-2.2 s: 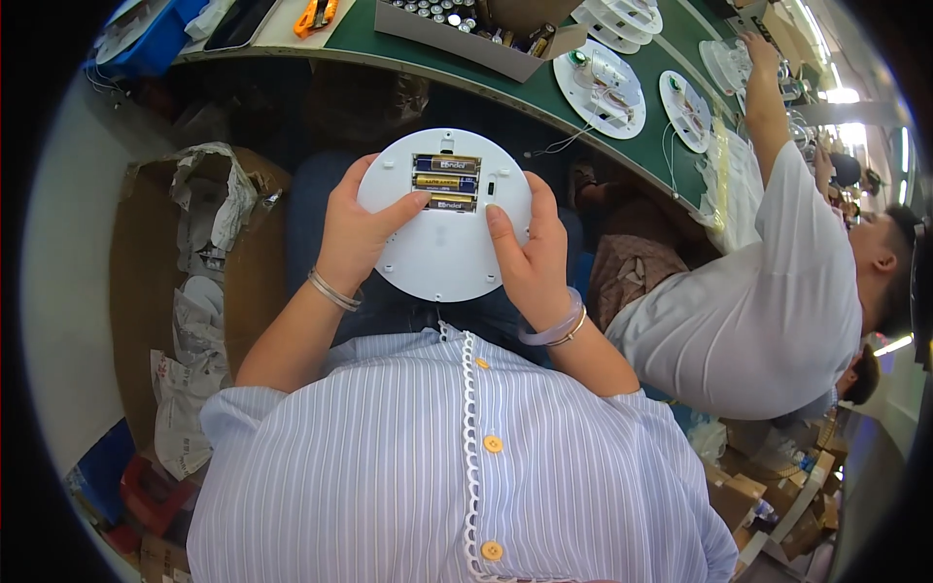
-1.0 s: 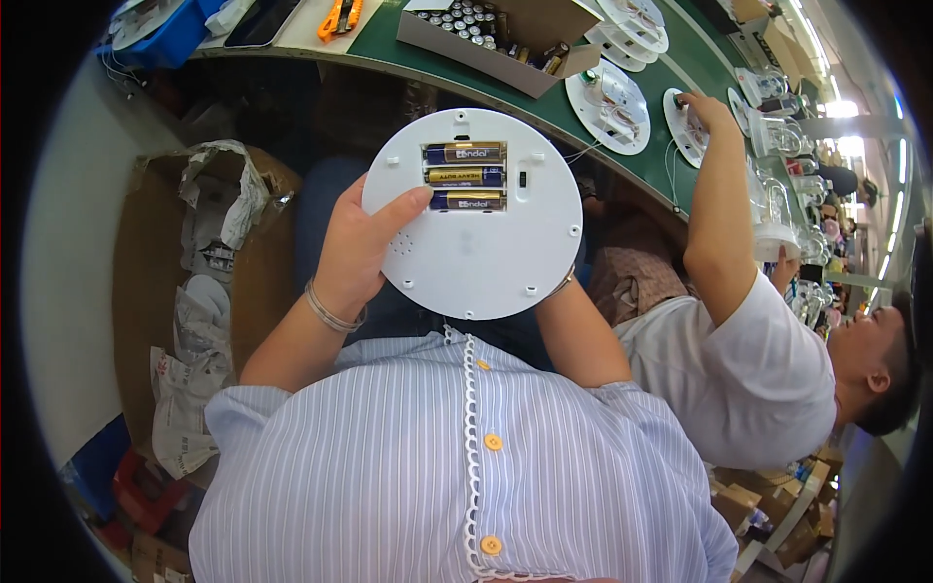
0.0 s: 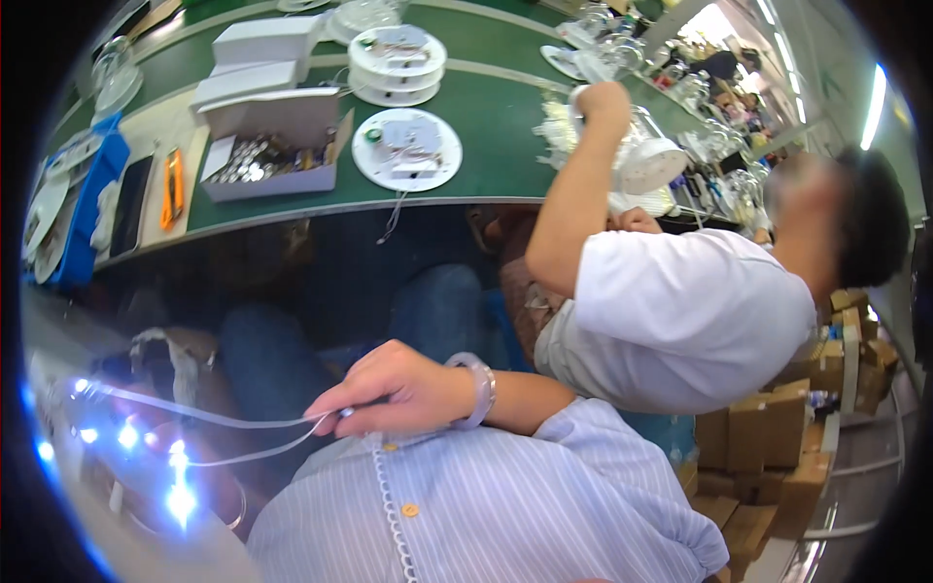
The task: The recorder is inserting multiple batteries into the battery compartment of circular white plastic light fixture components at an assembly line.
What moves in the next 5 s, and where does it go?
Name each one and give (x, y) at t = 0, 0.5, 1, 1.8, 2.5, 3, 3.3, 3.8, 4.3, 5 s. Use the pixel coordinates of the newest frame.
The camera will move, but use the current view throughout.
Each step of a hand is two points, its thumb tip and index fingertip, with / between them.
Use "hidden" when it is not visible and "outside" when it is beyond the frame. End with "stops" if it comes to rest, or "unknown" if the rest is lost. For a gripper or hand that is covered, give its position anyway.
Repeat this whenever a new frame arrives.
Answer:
round white light fixture base: (124, 503) (200, 524) (190, 511) (291, 325) (344, 249) (407, 142) stops
left hand: (111, 463)/(113, 393) (150, 536)/(98, 463) (127, 466)/(114, 403) (291, 345)/(348, 339) (280, 302)/(308, 288) (279, 340)/(293, 325) (232, 353)/(243, 334) (148, 391)/(150, 383) (247, 444)/(245, 437) (233, 462)/(231, 461)
right hand: (350, 429)/(314, 413) (314, 451)/(280, 429) (311, 442)/(286, 423) (381, 295)/(369, 310) (441, 257)/(430, 266) (459, 172)/(451, 175) (443, 174)/(436, 176) (495, 182)/(485, 175) (523, 232)/(519, 235) (487, 260)/(483, 262)

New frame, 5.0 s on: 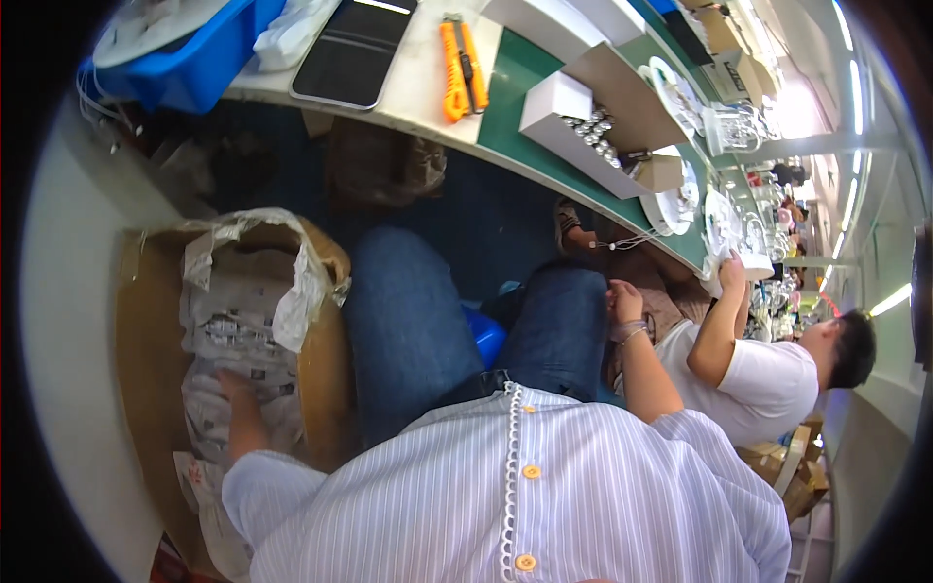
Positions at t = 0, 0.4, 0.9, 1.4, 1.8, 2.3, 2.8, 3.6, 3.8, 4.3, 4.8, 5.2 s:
round white light fixture base: hidden (232, 373) (170, 370) (215, 325) (447, 295) (615, 314) (616, 340) (599, 341) (601, 336) (595, 335) (569, 317) (552, 308)
gold and blue AA battery: hidden hidden hidden hidden (655, 171) (679, 293) (662, 313) (612, 317) (609, 312) (594, 310) (570, 291) (549, 281)
left hand: (240, 382)/(235, 379) (214, 372)/(207, 365) (135, 427)/(134, 401) (225, 384)/(199, 357) (387, 368)/(370, 312) (598, 361)/(580, 306) (600, 321)/(593, 295) (594, 312)/(587, 293) (591, 308)/(584, 289) (590, 314)/(582, 292) (539, 290)/(536, 269) (513, 283)/(511, 262)
right hand: (615, 279)/(609, 278) (627, 224)/(626, 217) (623, 158)/(616, 153) (639, 148)/(636, 144) (672, 189)/(672, 174) (699, 286)/(681, 274) (654, 327)/(647, 315) (617, 321)/(629, 303) (631, 310)/(649, 281) (611, 314)/(614, 294) (633, 161)/(631, 149) (589, 148)/(587, 131)

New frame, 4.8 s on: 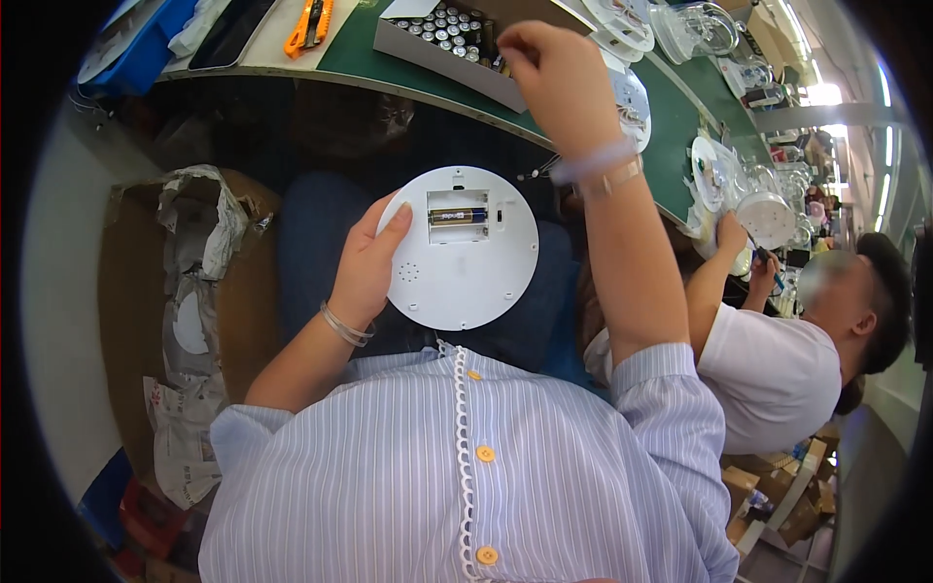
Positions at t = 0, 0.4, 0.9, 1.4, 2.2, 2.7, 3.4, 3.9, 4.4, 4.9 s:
round white light fixture base: (458, 248) (432, 235) (437, 221) (460, 243) (464, 258) (455, 264) (428, 232) (425, 220) (432, 239) (446, 249)
gold and blue AA battery: (458, 216) (428, 203) (426, 189) (458, 211) (464, 227) (455, 239) (405, 199) (402, 183) (418, 202) (433, 210)
gold and blue AA battery: hidden (475, 52) (463, 183) (480, 206) (458, 211) (460, 222) (399, 180) (392, 169) (418, 183) (427, 194)
gold and blue AA battery: hidden hidden hidden hidden hidden hidden hidden (481, 41) (407, 228) (441, 227)
left hand: (405, 208)/(420, 192) (372, 200)/(388, 183) (374, 189)/(388, 171) (419, 209)/(426, 188) (414, 207)/(425, 192) (431, 218)/(422, 201) (362, 186)/(371, 169) (369, 197)/(376, 175) (384, 194)/(392, 181) (424, 232)/(406, 190)
right hand: (512, 54)/(515, 43) (475, 57)/(482, 44) (500, 176)/(485, 161) (501, 221)/(488, 196) (513, 229)/(511, 211) (501, 248)/(509, 226) (512, 73)/(510, 61) (484, 40)/(493, 31) (452, 231)/(431, 217) (496, 218)/(501, 172)

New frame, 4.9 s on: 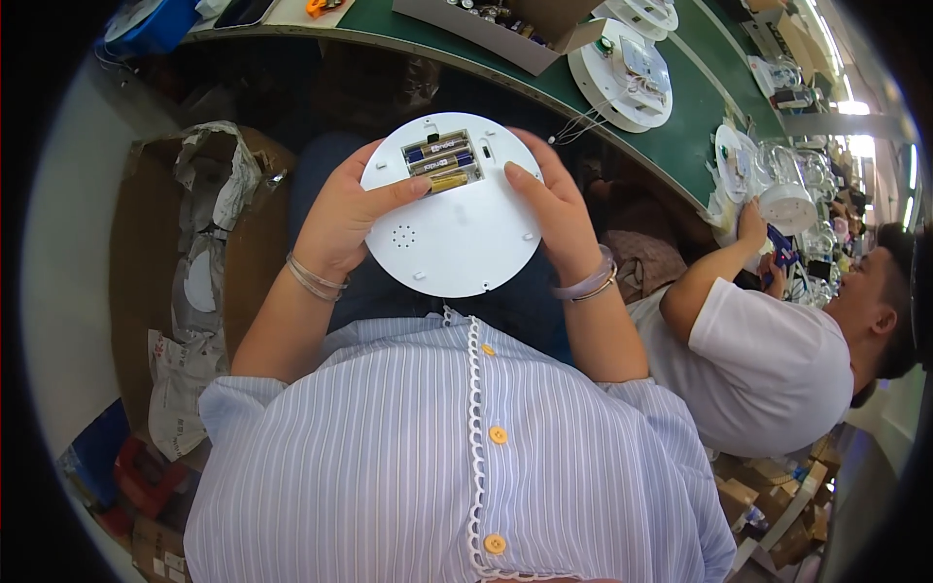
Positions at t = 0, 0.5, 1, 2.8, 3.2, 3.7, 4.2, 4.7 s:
round white light fixture base: (452, 204) (459, 206) (295, 281) (226, 414) (230, 404) (151, 395) (195, 335) (439, 240)
left hand: (428, 182)/(416, 144) (436, 190)/(416, 143) (297, 168)/(359, 159) (85, 306)/(104, 300) (102, 283)/(124, 269) (124, 241)/(156, 217) (156, 183)/(203, 149) (397, 177)/(460, 189)
right hand: (505, 176)/(514, 132) (515, 197)/(518, 156) (435, 250)/(431, 166) (478, 283)/(470, 250) (459, 310)/(450, 264) (457, 311)/(452, 277) (480, 289)/(475, 255) (589, 231)/(605, 145)

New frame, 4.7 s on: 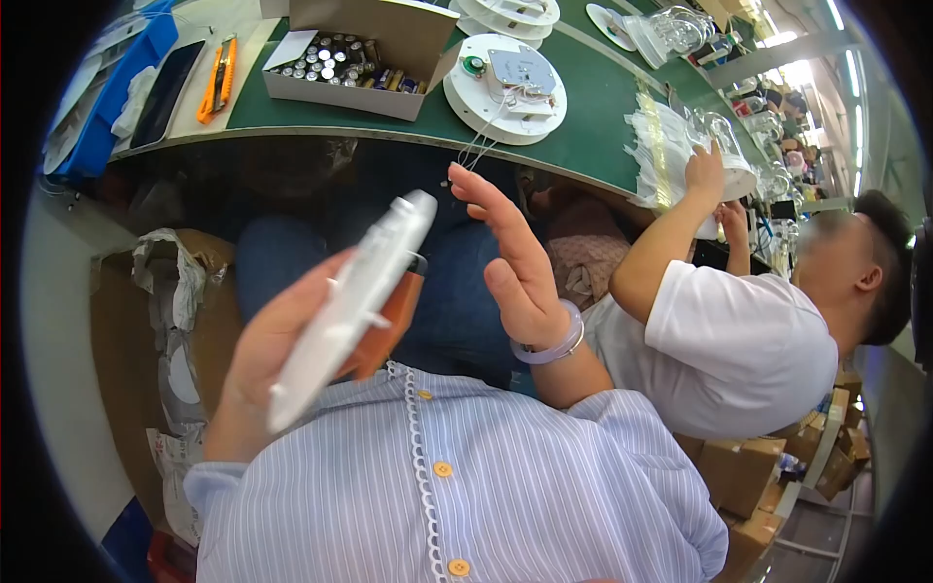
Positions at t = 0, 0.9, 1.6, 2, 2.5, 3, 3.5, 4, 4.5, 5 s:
round white light fixture base: (353, 310) (517, 81) (516, 74) (505, 78) stops
round white light fixture base: (182, 375) (182, 375) (182, 375) (182, 375) (182, 375) (191, 375) (198, 375) (171, 367) (166, 263) (253, 223)
gold and blue AA battery: hidden hidden hidden hidden hidden (444, 17) (323, 227) (307, 250) (302, 262) (288, 242)
gold and blue AA battery: hidden hidden hidden hidden hidden (452, 12) (335, 231) (321, 280) (328, 290) (340, 266)
right hand: (472, 274)/(471, 179) (589, 113)/(574, 101) (576, 102)/(564, 103) (577, 133)/(579, 125) (382, 77)/(362, 61) (468, 22)/(461, 8) (332, 217)/(303, 224) (300, 229)/(310, 257) (308, 256)/(290, 254) (296, 254)/(289, 233)

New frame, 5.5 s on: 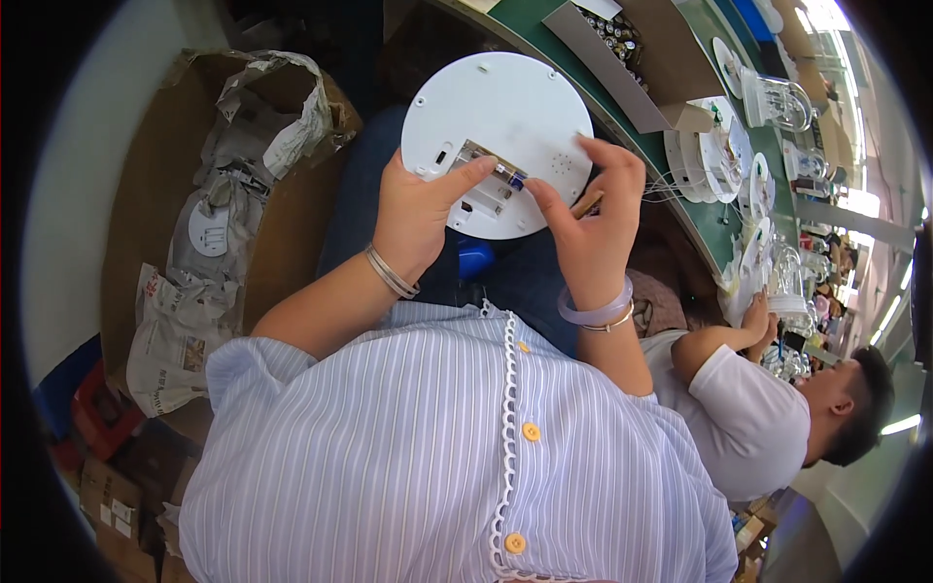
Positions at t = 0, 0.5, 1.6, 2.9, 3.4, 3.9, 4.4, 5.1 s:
round white light fixture base: (497, 144) (492, 157) (501, 167) (502, 151) (481, 132) (474, 125) (490, 134) (499, 142)
gold and blue AA battery: (500, 173) (491, 180) (504, 185) (501, 171) (479, 149) (471, 139) (491, 148) (498, 158)
gold and blue AA battery: (586, 204) hidden (551, 186) (495, 188) (471, 167) (461, 155) (481, 163) (487, 174)
gold and blue AA battery: hidden hidden hidden hidden hidden (628, 88) (496, 183) (504, 204)
left hand: (489, 161)/(477, 125) (493, 186)/(480, 155) (483, 172)/(484, 153) (488, 169)/(479, 138) (454, 136)/(455, 111) (414, 116)/(433, 105) (431, 121)/(454, 107) (437, 132)/(462, 118)
right hand: (540, 183)/(580, 138) (514, 196)/(546, 162) (556, 201)/(557, 171) (535, 201)/(568, 157) (644, 83)/(665, 64) (638, 104)/(645, 91) (518, 199)/(518, 176) (507, 214)/(508, 178)

